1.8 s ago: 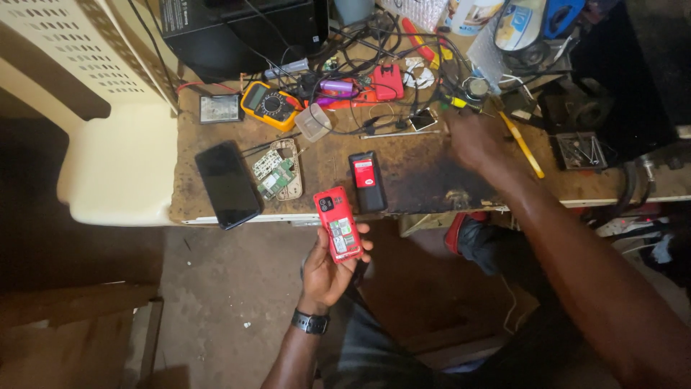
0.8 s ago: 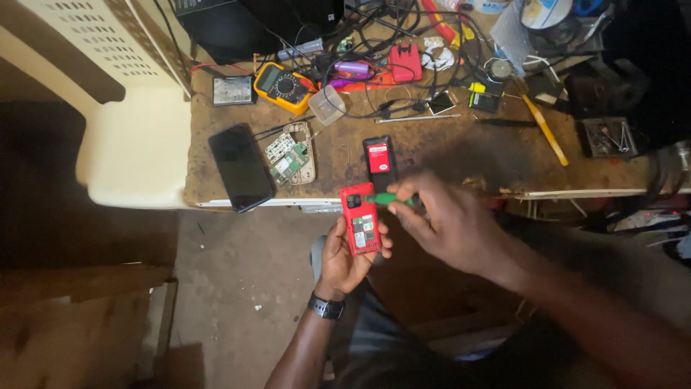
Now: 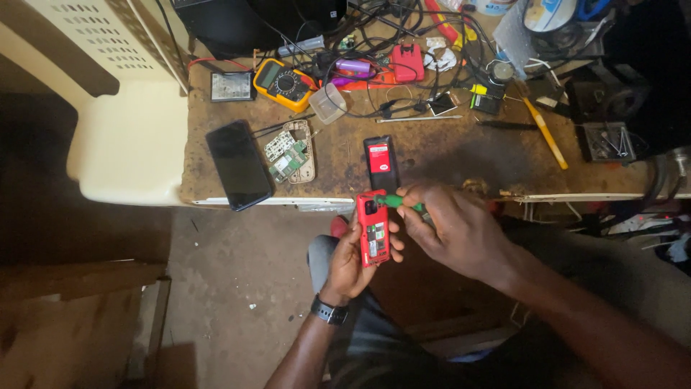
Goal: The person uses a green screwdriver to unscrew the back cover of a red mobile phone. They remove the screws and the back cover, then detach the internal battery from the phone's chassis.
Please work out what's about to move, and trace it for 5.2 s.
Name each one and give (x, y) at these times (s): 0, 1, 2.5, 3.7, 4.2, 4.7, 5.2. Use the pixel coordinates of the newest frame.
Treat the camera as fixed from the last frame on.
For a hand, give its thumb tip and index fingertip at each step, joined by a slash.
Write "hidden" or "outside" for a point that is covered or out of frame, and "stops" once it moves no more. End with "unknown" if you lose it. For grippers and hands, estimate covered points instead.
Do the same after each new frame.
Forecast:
red mobile phone: (374, 227) (376, 232) (375, 239) (380, 238) (383, 241) stops
left hand: (357, 226)/(373, 198) (361, 230)/(378, 210) (368, 227)/(370, 202) (372, 234)/(370, 207) (378, 233)/(373, 207) stops
right hand: (399, 210)/(407, 198) (399, 209)/(396, 205) (406, 211)/(411, 216) (395, 200)/(393, 198) (392, 196)/(416, 199) (398, 207)/(400, 202) (398, 199)/(406, 198)

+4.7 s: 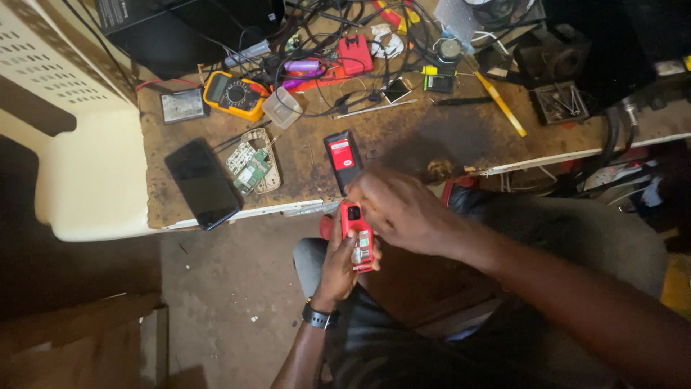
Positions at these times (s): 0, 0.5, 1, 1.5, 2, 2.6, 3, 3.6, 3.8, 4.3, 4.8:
right hand: (354, 204)/(357, 198) (354, 196)/(363, 193) (353, 198)/(359, 186) (356, 201)/(361, 195) (356, 197)/(359, 187) (353, 200)/(354, 182) stops

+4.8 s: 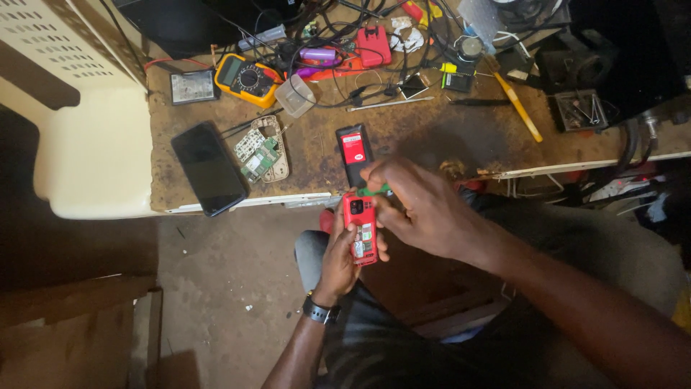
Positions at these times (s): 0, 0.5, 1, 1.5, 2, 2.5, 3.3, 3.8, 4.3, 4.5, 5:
red mobile phone: (361, 229) (360, 229) (349, 208) (351, 207) (352, 218) (351, 218) (355, 227) stops
green screwdriver: (374, 191) (375, 191) (377, 179) (378, 168) (391, 176) (387, 180) (373, 193) hidden hidden hidden hidden
left hand: (352, 225)/(351, 192) (354, 226)/(351, 192) (330, 201)/(364, 197) (332, 198)/(367, 195) (334, 210)/(354, 178) (335, 210)/(354, 178) (333, 215)/(360, 211) (329, 215)/(353, 203) (332, 219)/(352, 206) (329, 217)/(349, 203) (332, 216)/(356, 200)
right hand: (374, 194)/(369, 182) (378, 194)/(371, 182) (375, 182)/(368, 180) (388, 172)/(383, 167) (385, 180)/(385, 169) (384, 183)/(383, 173) (373, 196)/(380, 195) (373, 190)/(387, 184) (378, 186)/(393, 186) (365, 206)/(370, 199) (373, 189)/(386, 185)

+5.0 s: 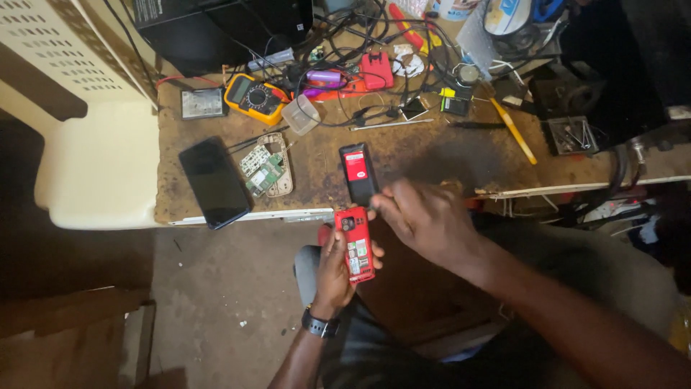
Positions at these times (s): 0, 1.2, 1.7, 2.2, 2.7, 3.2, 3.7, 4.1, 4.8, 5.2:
red mobile phone: (355, 244) (360, 242) (359, 243) (359, 241) (358, 240) (356, 232) (357, 225) (354, 224) (348, 236) (352, 239)
green screwdriver: hidden (378, 204) (382, 199) (379, 205) (379, 207) (379, 200) (380, 193) (380, 188) (377, 210) (359, 240)
left hand: (335, 230)/(359, 214) (341, 230)/(363, 215) (340, 232)/(360, 217) (339, 230)/(361, 214) (340, 230)/(359, 210) (331, 220)/(368, 219) (328, 210)/(368, 211) (326, 207)/(360, 200) (325, 229)/(357, 219) (314, 220)/(358, 208)
right hand: (377, 204)/(390, 200) (381, 211)/(389, 206) (379, 210)/(386, 199) (382, 210)/(379, 203) (386, 206)/(378, 202) (393, 194)/(386, 193) (387, 202)/(381, 203) (397, 201)/(395, 195) (385, 214)/(383, 209) (359, 243)/(362, 241)

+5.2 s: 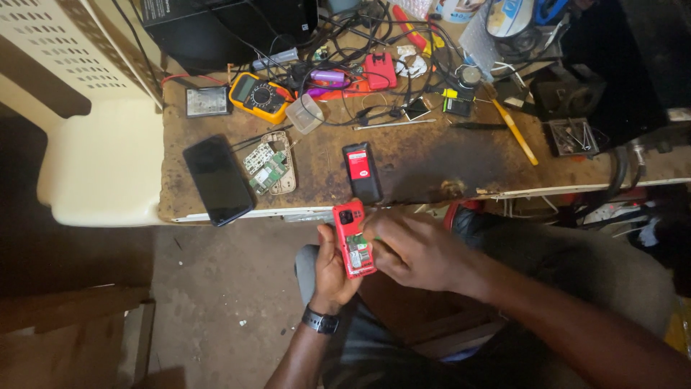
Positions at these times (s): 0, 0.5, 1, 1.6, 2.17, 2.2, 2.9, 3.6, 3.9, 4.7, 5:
left hand: (317, 220)/(361, 208) (320, 226)/(364, 214) (323, 230)/(369, 218) (324, 232)/(368, 223) (327, 232)/(370, 225) (326, 232)/(370, 225) (324, 231)/(370, 228) (328, 231)/(368, 221) (324, 230)/(370, 219) (315, 232)/(362, 214) (316, 234)/(359, 216)
right hand: (364, 241)/(367, 240) (366, 248)/(367, 248) (366, 253)/(366, 248) (363, 243)/(367, 233) (362, 246)/(367, 238) (360, 246)/(367, 235) (366, 240)/(367, 232) (361, 254)/(363, 246) (362, 249)/(367, 236) (363, 251)/(366, 241) (358, 256)/(364, 246)

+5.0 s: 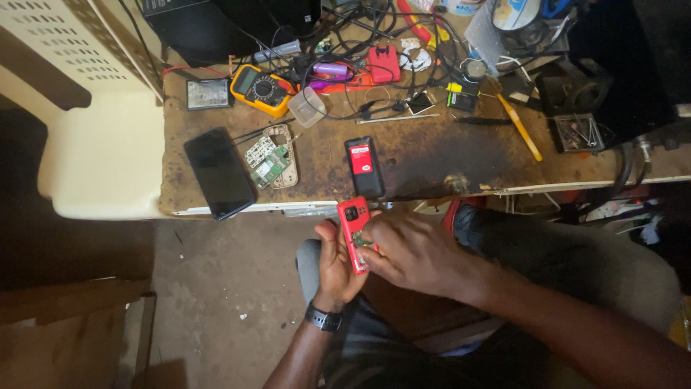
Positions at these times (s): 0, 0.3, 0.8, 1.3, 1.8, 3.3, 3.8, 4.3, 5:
red mobile phone: (358, 236) (359, 235) (361, 235) (360, 235) (360, 235) (361, 235) (360, 233) (348, 230) (359, 212)
green screwdriver: (365, 241) (364, 241) (365, 234) (367, 241) (367, 239) (365, 237) (365, 237) (401, 181) (382, 189)
left hand: (319, 228)/(362, 210) (317, 225)/(363, 208) (320, 229)/(363, 215) (321, 228)/(364, 212) (318, 227)/(362, 214) (320, 226)/(362, 211) (320, 226)/(361, 211) (310, 221)/(361, 203) (323, 197)/(372, 193)
right hand: (361, 250)/(368, 241) (364, 249)/(371, 243) (367, 238)/(374, 231) (366, 248)/(371, 238) (366, 244)/(371, 243) (371, 245)/(369, 240) (376, 243)/(369, 238) (401, 186)/(398, 177) (390, 197)/(388, 196)

